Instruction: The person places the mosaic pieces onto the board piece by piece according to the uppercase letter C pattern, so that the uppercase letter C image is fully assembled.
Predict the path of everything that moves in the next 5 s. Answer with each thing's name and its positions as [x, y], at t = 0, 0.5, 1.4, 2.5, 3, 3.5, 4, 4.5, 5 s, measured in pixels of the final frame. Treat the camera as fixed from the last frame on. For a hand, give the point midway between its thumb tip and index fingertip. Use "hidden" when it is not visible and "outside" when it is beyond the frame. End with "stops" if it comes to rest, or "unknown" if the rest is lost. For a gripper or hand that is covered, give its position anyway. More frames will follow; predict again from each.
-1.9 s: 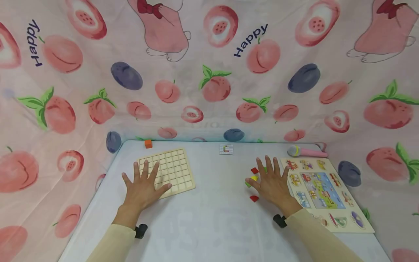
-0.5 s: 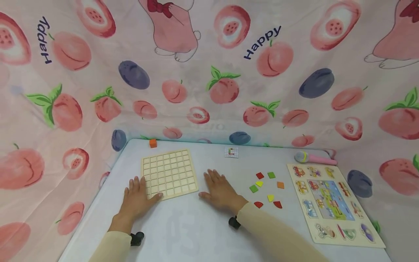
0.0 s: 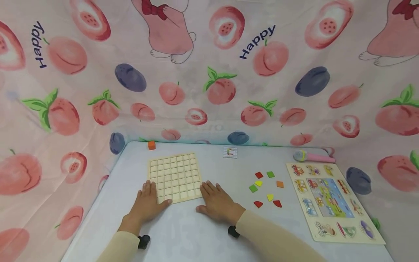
wooden grid board: [175, 178] [206, 188] [215, 194] stops
left hand: [164, 191] [192, 199] [193, 204] stops
right hand: [200, 196] [229, 214] [241, 216] [241, 216] [245, 208] [264, 179] stops

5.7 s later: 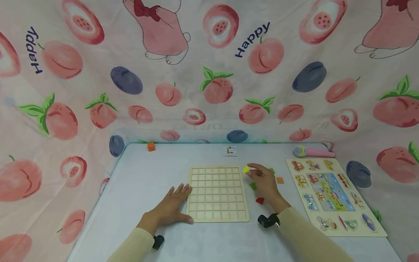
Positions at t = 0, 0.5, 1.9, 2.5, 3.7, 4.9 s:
yellow mosaic piece: [246, 170] [228, 169] [208, 175] stops
right hand: [249, 168] [231, 169] [211, 175] [211, 176] [229, 165] [260, 171]

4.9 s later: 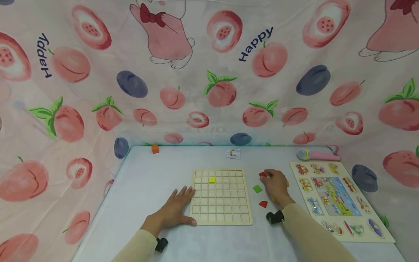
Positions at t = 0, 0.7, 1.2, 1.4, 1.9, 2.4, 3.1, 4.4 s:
red square mosaic piece: [263, 175] [259, 176] [261, 171] [257, 170] [240, 169] [225, 172] [222, 173] [219, 179]
right hand: [264, 174] [263, 176] [264, 171] [260, 169] [244, 168] [228, 171] [224, 173] [220, 178]

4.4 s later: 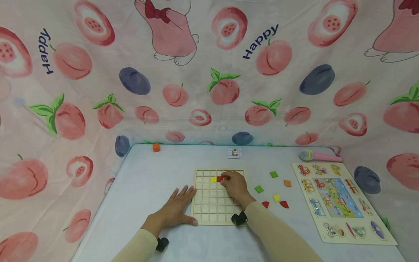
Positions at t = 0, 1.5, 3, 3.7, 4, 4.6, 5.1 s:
yellow mosaic piece: [276, 197] [276, 197] [276, 197] [278, 195] [277, 194] [274, 183] [256, 174]
right hand: [222, 178] [236, 172] [276, 196] [279, 194] [277, 195] [274, 183] [258, 174]

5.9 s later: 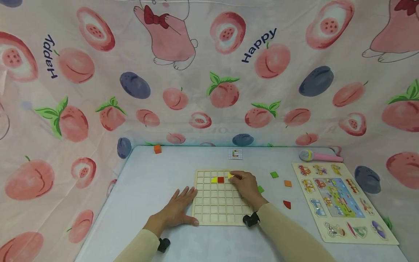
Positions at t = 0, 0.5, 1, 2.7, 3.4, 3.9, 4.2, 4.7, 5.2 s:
right hand: [231, 175] [229, 178] [230, 179] [229, 179] [230, 174] [232, 172] [239, 172] [263, 174] [262, 186]

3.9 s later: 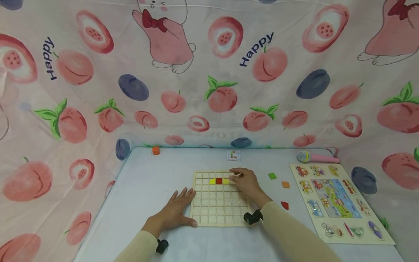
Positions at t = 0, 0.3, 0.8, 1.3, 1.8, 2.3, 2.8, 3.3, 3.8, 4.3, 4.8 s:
green square mosaic piece: [258, 190] [258, 190] [258, 190] [258, 190] [257, 190] [256, 187] [250, 181] [236, 179] [219, 181] [215, 182] [212, 186]
right hand: [231, 173] [237, 173] [261, 175] [261, 187] [259, 190] [259, 187] [254, 180] [240, 179] [223, 181] [217, 183] [216, 185]

